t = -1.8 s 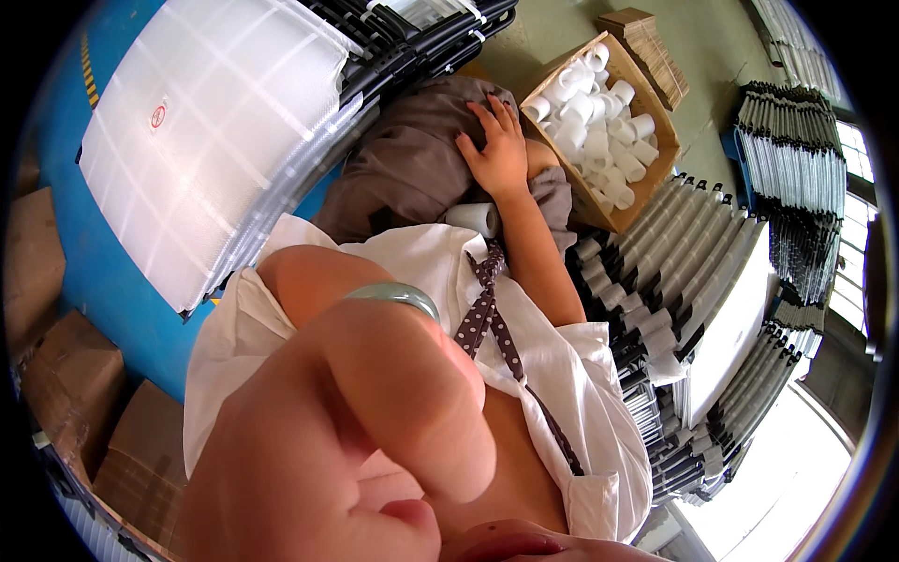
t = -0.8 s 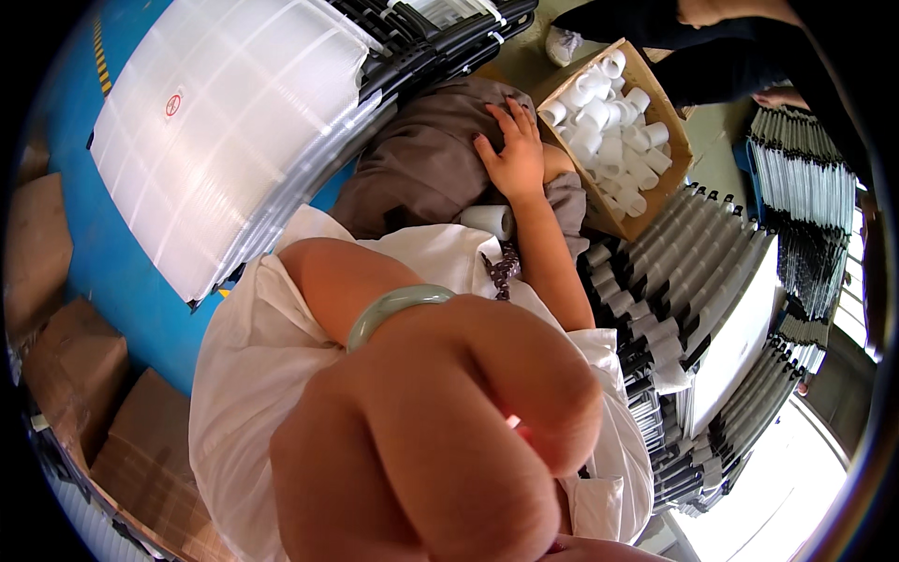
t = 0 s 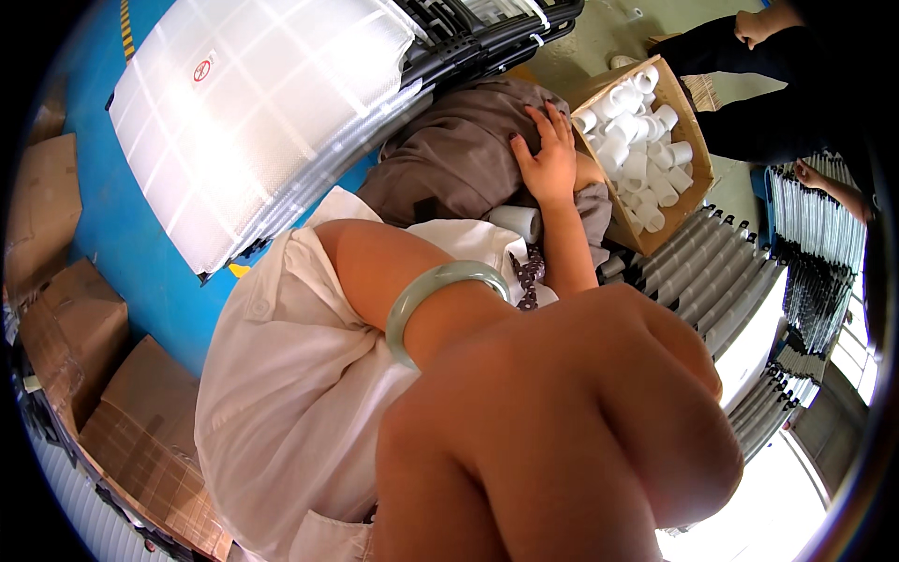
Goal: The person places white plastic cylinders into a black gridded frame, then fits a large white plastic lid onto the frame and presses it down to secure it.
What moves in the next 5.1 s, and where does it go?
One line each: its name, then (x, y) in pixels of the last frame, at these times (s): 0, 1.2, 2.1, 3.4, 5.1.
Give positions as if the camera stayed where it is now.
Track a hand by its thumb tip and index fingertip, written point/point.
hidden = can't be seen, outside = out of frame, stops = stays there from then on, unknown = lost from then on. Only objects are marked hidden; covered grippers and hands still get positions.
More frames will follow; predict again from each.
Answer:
left hand: outside/(556, 530) outside/(558, 528) outside/(584, 525) outside/(575, 532) (600, 531)/(594, 498)

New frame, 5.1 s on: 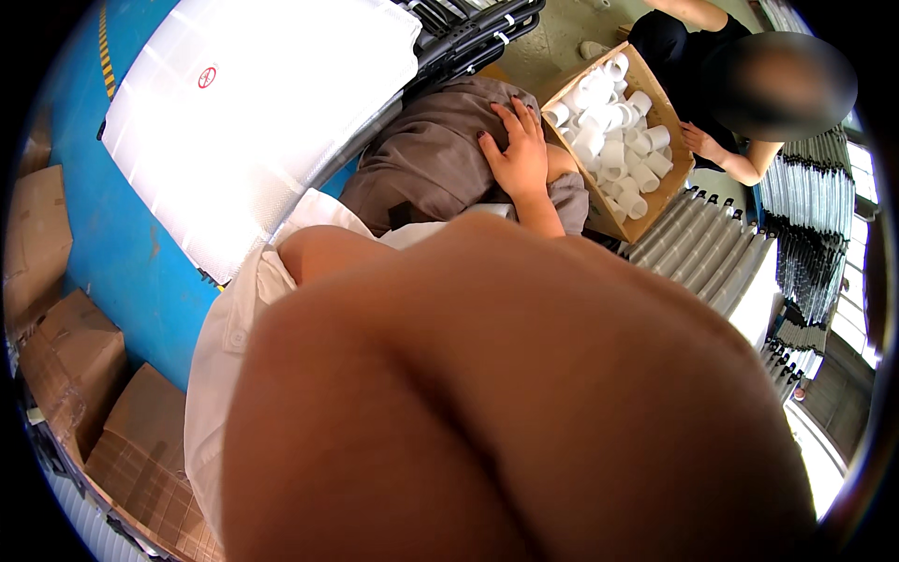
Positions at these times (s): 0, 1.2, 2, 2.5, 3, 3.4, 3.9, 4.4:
white plastic panel with black gridded frame: (309, 70) (345, 11) outside (648, 8) (729, 126) (739, 179) (724, 195) (729, 215)
left hand: (583, 521)/(570, 485) (543, 259)/(505, 236) (293, 140)/(294, 113) (354, 44)/(398, 39) (648, 185)/(662, 152) (699, 291)/(699, 278) (570, 264)/(595, 261) (434, 154)/(458, 138)
right hand: (486, 136)/(499, 107) (438, 114)/(440, 95) (513, 60)/(506, 57) (765, 278)/(751, 251) (729, 368)/(720, 298) (715, 364)/(730, 340) (700, 262)/(705, 268) (735, 338)/(734, 349)

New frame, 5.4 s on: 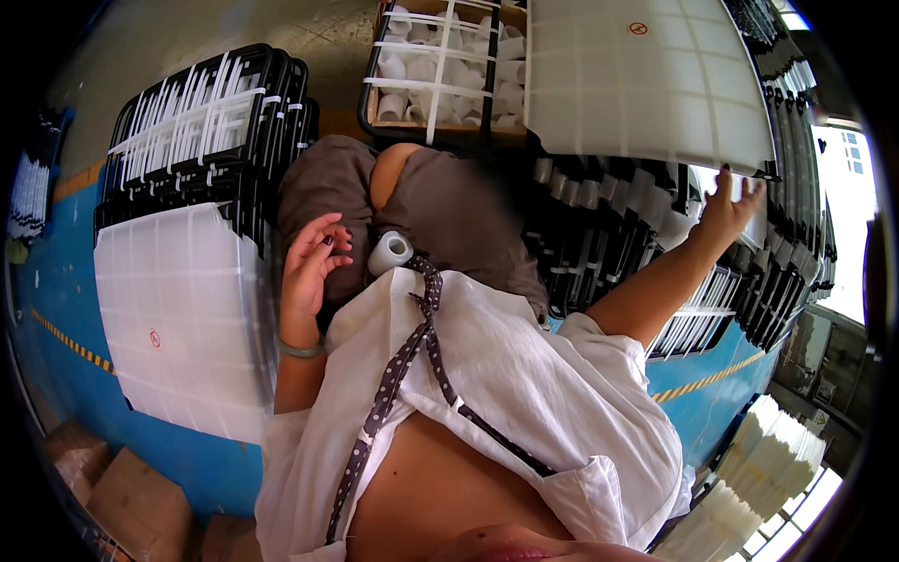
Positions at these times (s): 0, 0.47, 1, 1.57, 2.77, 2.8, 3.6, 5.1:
left hand: (326, 240)/(336, 217) (438, 557)/(428, 487) outside (511, 555)/(462, 532) (574, 514)/(555, 501) (578, 511)/(560, 498) (565, 518)/(559, 505) (446, 200)/(451, 164)
right hand: (723, 168)/(761, 182) (432, 189)/(439, 146) (410, 204)/(412, 165) stops

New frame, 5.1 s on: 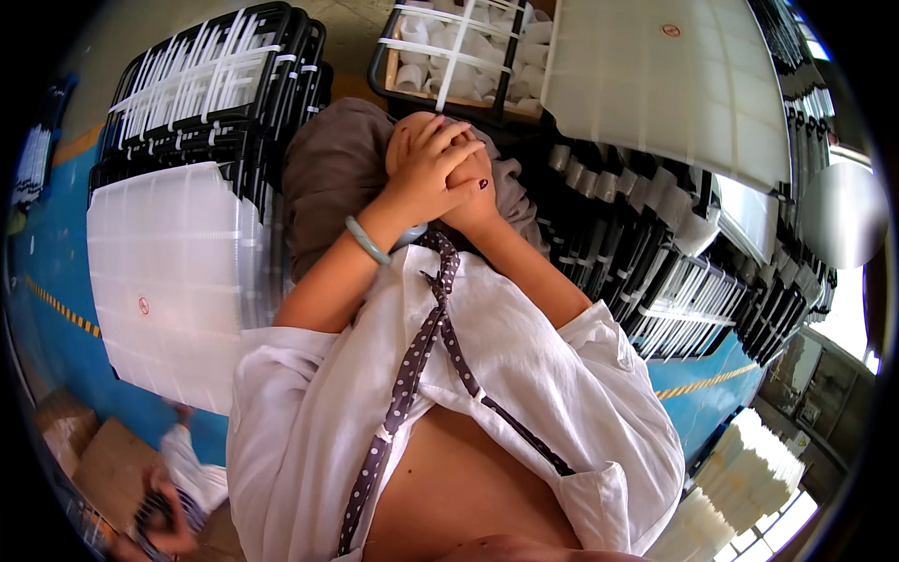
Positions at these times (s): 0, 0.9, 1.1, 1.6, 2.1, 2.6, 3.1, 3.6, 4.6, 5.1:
white cylindrical foam sleeve: hidden hidden hidden hidden hidden hidden hidden hidden (509, 92) (532, 108)
left hand: (468, 180)/(478, 143) (454, 129)/(451, 108) (460, 128)/(461, 117) (459, 144)/(456, 124) (501, 166)/(504, 139) (470, 39)/(474, 18) (437, 24)/(439, 22) (494, 44)/(498, 42) (520, 93)/(523, 73) (527, 115)/(530, 94)
right hand: (426, 174)/(432, 136) (454, 151)/(473, 113) (461, 148)/(474, 114) (463, 171)/(471, 127) (515, 192)/(540, 158) (477, 201)/(489, 171) (471, 110)/(472, 110) (450, 106)/(453, 96) (531, 124)/(528, 113) (518, 141)/(511, 145)

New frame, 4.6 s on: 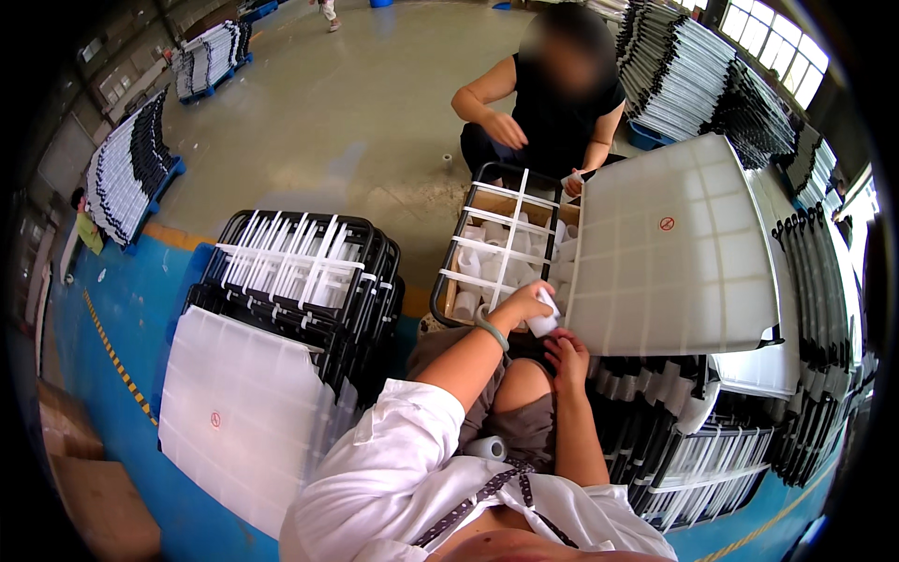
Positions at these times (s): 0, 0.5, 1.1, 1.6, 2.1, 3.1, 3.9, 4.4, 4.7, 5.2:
white cylindrical foam sleeve: (542, 313) (564, 322) (562, 331) (567, 331) (558, 333) (541, 356) (546, 346) (545, 342) (548, 349) (552, 352)
left hand: (550, 314)/(553, 293) (560, 328)/(562, 309) (550, 340)/(566, 323) (558, 332)/(571, 317) (550, 337)/(567, 325) (550, 354)/(556, 344) (542, 356)/(551, 342) (543, 349)/(547, 339) (540, 354)/(544, 346) (540, 349)/(554, 344)
right hand: (560, 340)/(557, 331) (553, 353)/(549, 356) (573, 331)/(551, 334) (565, 341)/(551, 337) (566, 339)/(553, 331) (545, 365)/(552, 363) (540, 356)/(543, 355) (533, 364)/(537, 362) (530, 368)/(528, 366) (545, 356)/(540, 361)

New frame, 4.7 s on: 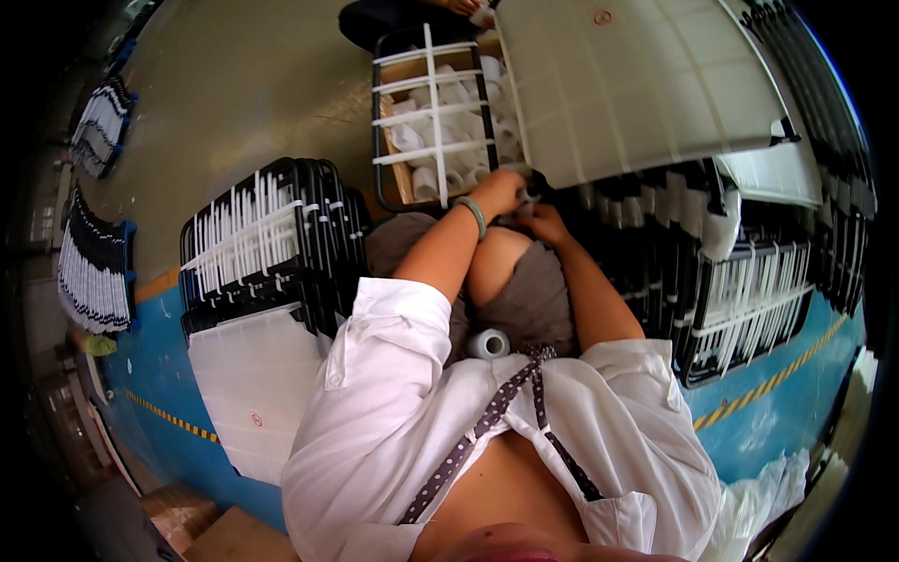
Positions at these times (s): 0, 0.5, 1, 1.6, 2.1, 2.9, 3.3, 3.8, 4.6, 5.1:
small roll of plastic film: (489, 344) (489, 344) (489, 344) (484, 344) (481, 344) (495, 303) (551, 198) (549, 194) (541, 197) (534, 199)
left hand: (518, 201)/(519, 191) (516, 196)/(530, 185) (519, 196)/(528, 183) (517, 185)/(526, 180) (520, 184)/(521, 180) (529, 177)/(516, 191) (521, 171)/(514, 183) (526, 178)/(512, 187) (520, 189)/(520, 178) (515, 185)/(516, 179)
right hand: (515, 220)/(513, 217) (524, 202)/(522, 208) (527, 196)/(523, 206) (492, 331)/(486, 322) (495, 351)/(491, 327) (519, 284)/(506, 275) (556, 204)/(561, 185) (546, 204)/(550, 185) (537, 197)/(542, 186) (527, 203)/(540, 194)

